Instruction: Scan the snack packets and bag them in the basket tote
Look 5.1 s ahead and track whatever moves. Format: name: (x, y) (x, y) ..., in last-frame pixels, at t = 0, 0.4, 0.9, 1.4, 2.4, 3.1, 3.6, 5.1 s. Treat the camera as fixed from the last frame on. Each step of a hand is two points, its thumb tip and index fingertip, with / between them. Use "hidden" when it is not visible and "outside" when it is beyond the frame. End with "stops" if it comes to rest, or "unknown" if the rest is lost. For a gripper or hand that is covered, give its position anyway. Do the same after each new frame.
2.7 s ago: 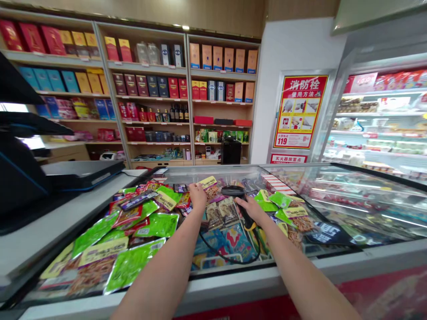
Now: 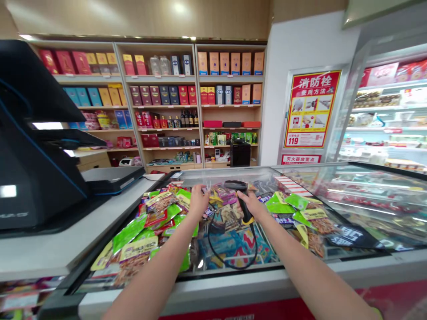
black and yellow barcode scanner: (241, 196) (279, 189) (281, 188) (267, 197) (265, 200) (253, 195) (220, 201) (271, 186)
small dark purple snack packet: (265, 197) (265, 197) (267, 195) (239, 188) (235, 186) (229, 187) (170, 190) (170, 194)
left hand: (207, 191)/(206, 187) (269, 209)/(262, 208) (272, 214)/(267, 211) (228, 185)/(228, 189) (224, 184)/(223, 188) (218, 185)/(218, 188) (162, 188)/(158, 185) unknown
right hand: (235, 192)/(238, 197) (277, 183)/(274, 189) (278, 183)/(276, 189) (262, 194)/(264, 199) (260, 198)/(263, 206) (250, 192)/(251, 199) (215, 200)/(218, 205) (268, 184)/(267, 190)

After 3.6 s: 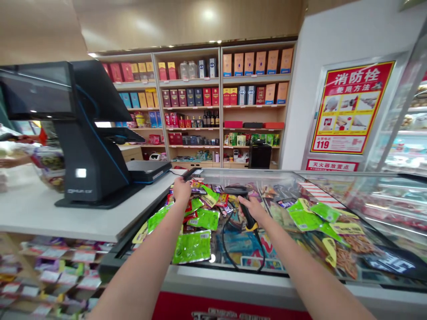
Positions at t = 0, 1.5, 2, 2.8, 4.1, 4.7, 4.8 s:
black and yellow barcode scanner: (241, 199) (296, 191) (283, 202) (280, 205) (235, 197) (295, 192) (304, 193)
green snack packet: (304, 218) hidden (259, 181) (258, 183) (197, 185) (187, 187) (187, 187)
right hand: (236, 197)/(238, 203) (292, 187)/(291, 194) (278, 199)/(280, 206) (275, 203)/(278, 209) (230, 194)/(233, 200) (292, 188)/(291, 195) (302, 188)/(297, 195)

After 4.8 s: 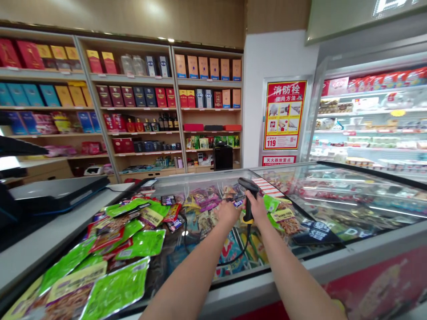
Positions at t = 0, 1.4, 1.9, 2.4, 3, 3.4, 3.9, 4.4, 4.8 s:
black and yellow barcode scanner: (249, 193) (235, 206) (234, 208) (221, 205) (159, 220) (192, 209) (256, 194) (254, 194) (244, 203)
green snack packet: hidden (217, 189) (216, 190) (197, 191) (129, 209) (120, 211) stops
small dark purple snack packet: (239, 203) (239, 203) (239, 203) (239, 203) (239, 203) (239, 203) (239, 203) (235, 191) (216, 192)
left hand: (240, 207)/(234, 207) (207, 190)/(208, 193) (206, 191)/(207, 195) (185, 191)/(186, 194) (107, 208)/(107, 208) (153, 196)/(152, 191) (235, 196)/(230, 201) (227, 193)/(222, 194) (209, 198)/(205, 201)
right hand: (246, 189)/(244, 195) (229, 204)/(233, 208) (229, 205)/(233, 211) (216, 205)/(220, 209) (150, 224)/(159, 226) (185, 210)/(192, 213) (252, 190)/(251, 198) (251, 192)/(250, 199) (240, 201)/(242, 207)

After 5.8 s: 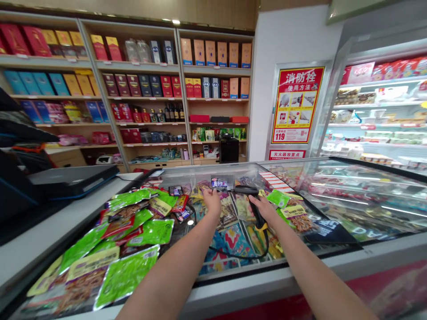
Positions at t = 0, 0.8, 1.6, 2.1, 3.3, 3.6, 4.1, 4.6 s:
black and yellow barcode scanner: (251, 198) (213, 201) (265, 193) (288, 198) (244, 201) (243, 202) (238, 201) (200, 204)
small dark purple snack packet: (222, 184) (136, 192) stops
yellow-topped peanut packet: (264, 200) (264, 200) (266, 200) (268, 200) (216, 190) (216, 190) (214, 188) (147, 205)
left hand: (215, 189)/(212, 192) (121, 195)/(117, 195) (254, 219)/(249, 222) (272, 230)/(267, 225) (211, 190)/(209, 188) (211, 190)/(210, 188) (208, 189)/(207, 187) (141, 205)/(140, 203)
right hand: (248, 197)/(249, 201) (207, 200)/(212, 208) (259, 189)/(260, 198) (282, 195)/(281, 205) (239, 200)/(244, 207) (239, 201)/(243, 208) (233, 200)/(237, 206) (193, 205)/(199, 209)

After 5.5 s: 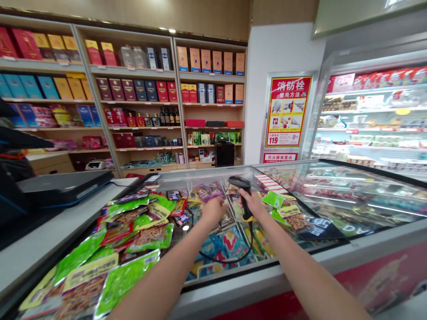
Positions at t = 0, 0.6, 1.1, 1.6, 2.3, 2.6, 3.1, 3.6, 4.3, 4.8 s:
black and yellow barcode scanner: (242, 191) (267, 184) (251, 197) (250, 201) (249, 200) (235, 199) (175, 217) (209, 201) (268, 187) (268, 188)
yellow-topped peanut packet: (258, 198) (258, 197) (224, 187) (224, 186) (223, 186) (210, 187) (148, 204) (160, 208) stops
green snack packet: (274, 199) (274, 199) (274, 199) (274, 199) (274, 199) (274, 199) (274, 199) (274, 199) (261, 201) (252, 202)
left hand: (227, 204)/(224, 206) (257, 198)/(255, 201) (212, 183)/(213, 185) (210, 184)/(212, 186) (211, 185)/(213, 186) (196, 184)/(199, 185) (130, 198)/(132, 194) (180, 192)/(181, 186) (259, 197)/(261, 197) (250, 195)/(245, 194)
right hand: (238, 189)/(240, 195) (264, 183)/(263, 191) (249, 195)/(249, 201) (246, 198)/(248, 205) (243, 199)/(247, 205) (230, 198)/(232, 203) (166, 219)/(174, 223) (204, 202)/(207, 207) (264, 189)/(264, 193) (264, 189)/(264, 195)

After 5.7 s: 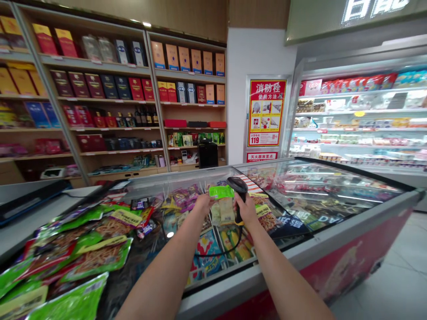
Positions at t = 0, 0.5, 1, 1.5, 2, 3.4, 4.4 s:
black and yellow barcode scanner: (239, 192) (230, 203) (228, 205) (211, 205) (132, 231) (260, 200) (226, 193)
green snack packet: (222, 192) (210, 188) (212, 188) (194, 186) (94, 218) (125, 236) (125, 236)
yellow-topped peanut packet: (266, 217) (266, 217) (266, 217) (266, 217) (266, 217) (244, 202) (214, 207)
left hand: (215, 198)/(215, 192) (207, 195)/(205, 188) (207, 194)/(205, 187) (187, 193)/(186, 186) (78, 226)/(81, 213) (253, 202)/(253, 197) (205, 204)/(207, 204)
right hand: (235, 193)/(235, 199) (225, 201)/(228, 207) (224, 203)/(227, 209) (207, 205)/(211, 210) (119, 235)/(132, 238) (256, 200)/(252, 205) (220, 190)/(222, 197)

